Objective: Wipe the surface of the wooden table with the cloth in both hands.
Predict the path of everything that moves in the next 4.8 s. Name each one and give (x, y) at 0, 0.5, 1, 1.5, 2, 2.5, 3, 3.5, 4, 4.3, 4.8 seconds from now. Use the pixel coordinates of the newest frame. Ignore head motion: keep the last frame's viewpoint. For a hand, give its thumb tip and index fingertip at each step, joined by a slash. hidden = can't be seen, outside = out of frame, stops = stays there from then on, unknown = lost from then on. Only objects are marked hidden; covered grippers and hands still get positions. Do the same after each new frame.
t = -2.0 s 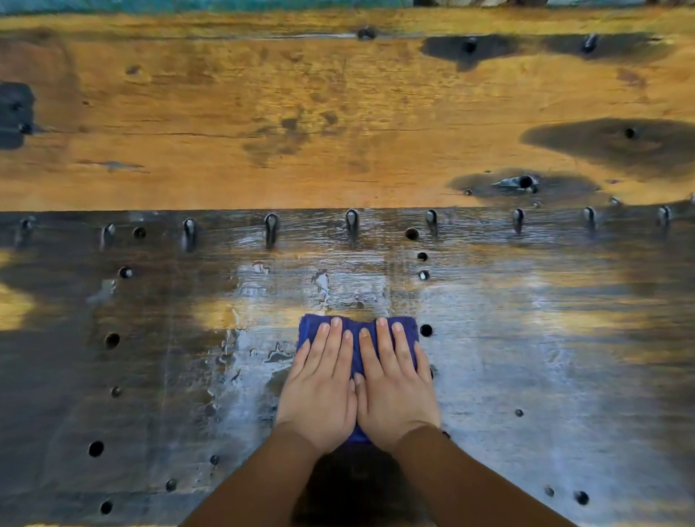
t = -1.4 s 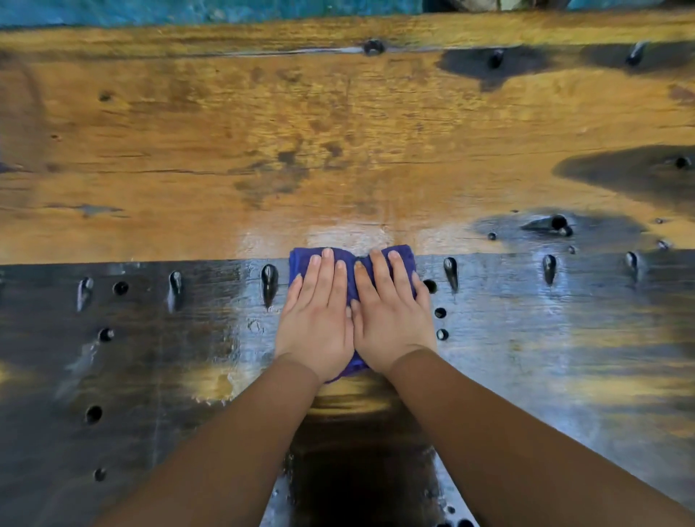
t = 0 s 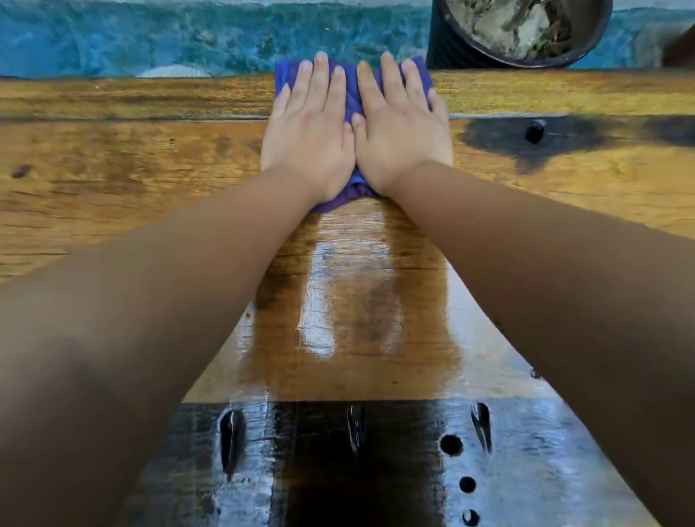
purple-blue cleaning cloth: (353, 128) (351, 113) (355, 293) outside outside outside outside outside outside outside (214, 460)
left hand: (347, 116)/(332, 67) (344, 90)/(325, 44) (345, 293)/(325, 236) outside outside outside outside outside outside outside/(196, 457) (204, 451)/(193, 386)
right hand: (362, 112)/(368, 63) (359, 87)/(370, 44) (362, 291)/(378, 232) outside outside outside outside outside outside (216, 520)/(240, 442) (218, 447)/(242, 385)

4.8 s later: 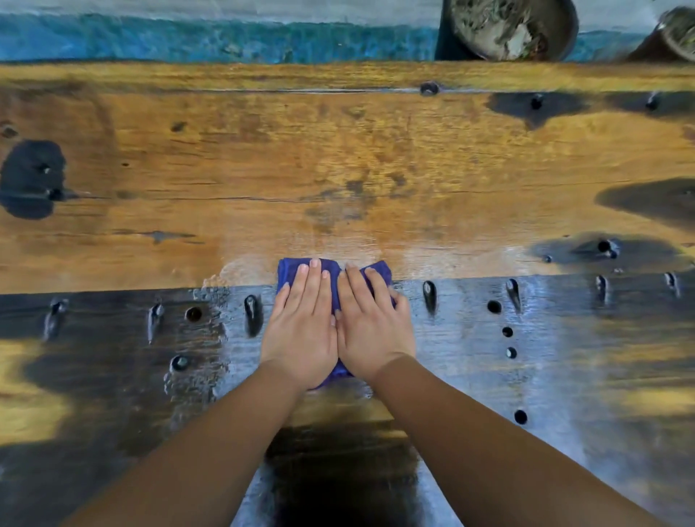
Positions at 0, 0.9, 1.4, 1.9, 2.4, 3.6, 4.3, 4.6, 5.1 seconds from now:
purple-blue cleaning cloth: (335, 319) (334, 145) (330, 108) (329, 106) (334, 173) outside outside outside outside
left hand: (331, 309)/(319, 267) (328, 132)/(320, 101) (326, 89)/(314, 55) (327, 85)/(314, 52) (328, 167)/(313, 130) outside outside outside outside
right hand: (338, 310)/(345, 275) (339, 129)/(350, 100) (337, 84)/(345, 58) (336, 83)/(344, 55) (336, 166)/(343, 129) outside outside outside outside

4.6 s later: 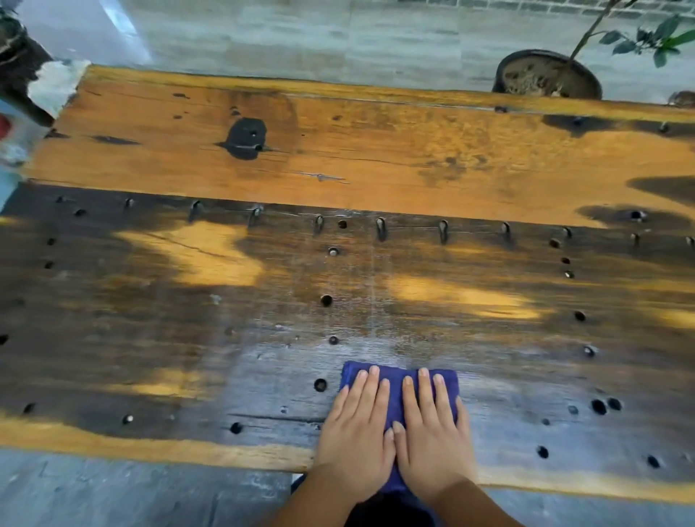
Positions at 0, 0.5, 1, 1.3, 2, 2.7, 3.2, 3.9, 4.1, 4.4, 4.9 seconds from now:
purple-blue cleaning cloth: (397, 426) (355, 417) (348, 321) (349, 265) (352, 197) (367, 117) (369, 108) (357, 240) (353, 298) (349, 387) (347, 400)
left hand: (390, 431)/(379, 388) (347, 417)/(338, 385) (344, 310)/(338, 278) (345, 255)/(339, 227) (350, 184)/(343, 162) (365, 106)/(360, 86) (367, 90)/(362, 77) (352, 231)/(345, 203) (348, 288)/(339, 259) (341, 388)/(333, 355) (339, 403)/(329, 362)
right hand: (402, 408)/(414, 401) (357, 417)/(371, 390) (350, 316)/(361, 286) (351, 256)/(360, 229) (352, 188)/(361, 171) (369, 104)/(376, 89) (372, 91)/(377, 79) (360, 234)/(368, 213) (356, 298)/(365, 277) (351, 387)/(363, 363) (350, 391)/(365, 367)

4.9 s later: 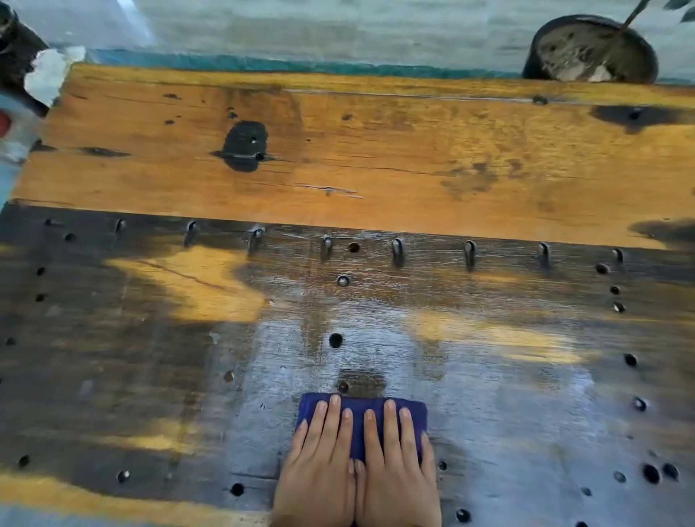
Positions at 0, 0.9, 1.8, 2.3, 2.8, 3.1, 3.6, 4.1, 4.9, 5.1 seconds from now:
purple-blue cleaning cloth: (359, 460) (361, 463) (237, 461) (247, 417) (262, 264) (271, 206) (287, 130) (296, 98) (254, 245) (234, 329)
left hand: (351, 462)/(339, 411) (353, 471)/(346, 422) (226, 464)/(230, 404) (237, 418)/(242, 371) (255, 254)/(251, 224) (265, 193)/(261, 166) (282, 115)/(278, 92) (290, 80)/(286, 60) (249, 236)/(246, 206) (225, 319)/(225, 283)
right hand: (363, 450)/(379, 416) (359, 459)/(378, 431) (238, 447)/(271, 410) (249, 413)/(271, 377) (266, 256)/(279, 226) (273, 194)/(287, 172) (288, 112)/(300, 94) (296, 79)/(306, 64) (254, 236)/(271, 209) (233, 319)/(254, 286)

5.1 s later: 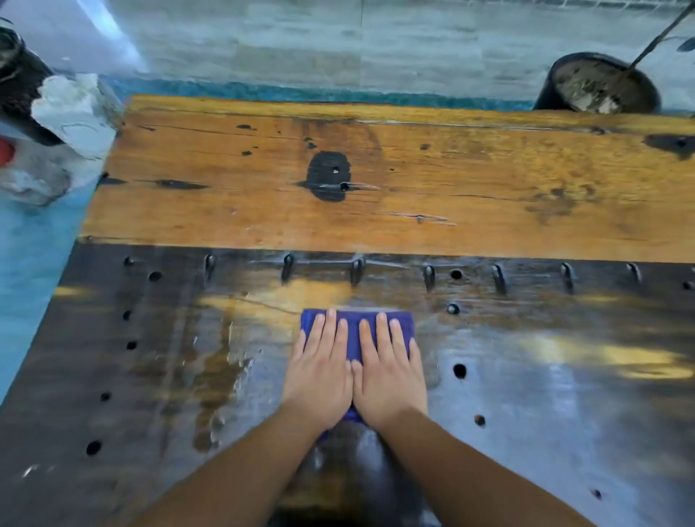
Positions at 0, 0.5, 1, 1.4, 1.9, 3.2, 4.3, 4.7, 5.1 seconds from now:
purple-blue cleaning cloth: (356, 367) outside outside (352, 526) (243, 514) (270, 273) (298, 123) (289, 151) (260, 303)
left hand: (347, 357)/(337, 318) outside/(326, 474) outside/(329, 470) outside/(329, 469) (226, 523)/(226, 465) (267, 265)/(261, 234) (292, 103)/(287, 89) (285, 144)/(278, 120) (255, 294)/(251, 258)
right hand: (358, 357)/(367, 319) outside/(366, 479) (351, 513)/(367, 476) (352, 514)/(371, 477) (239, 515)/(270, 466) (273, 264)/(285, 236) (297, 104)/(303, 98) (290, 143)/(298, 122) (263, 296)/(277, 265)

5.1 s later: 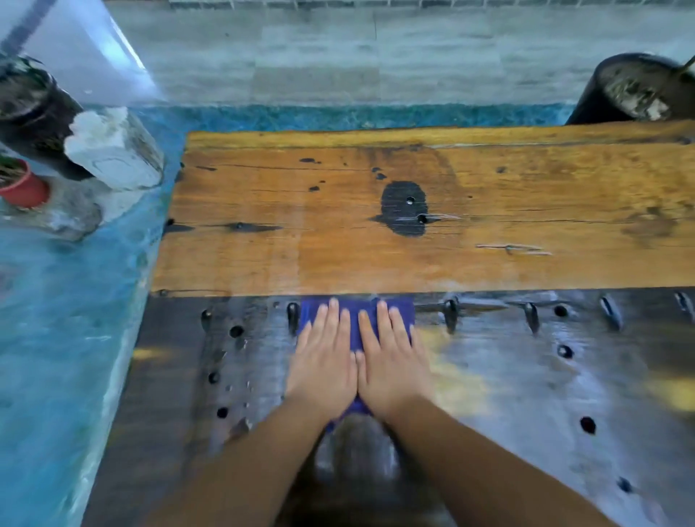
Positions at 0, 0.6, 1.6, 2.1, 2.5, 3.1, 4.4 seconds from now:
purple-blue cleaning cloth: (356, 356) outside outside outside (251, 451) (269, 310) (287, 152)
left hand: (353, 347)/(341, 306) outside outside outside (249, 436)/(249, 387) (266, 301)/(262, 266) (279, 138)/(272, 122)
right hand: (359, 349)/(366, 311) outside outside outside (256, 435)/(270, 390) (272, 302)/(281, 270) (284, 138)/(290, 123)

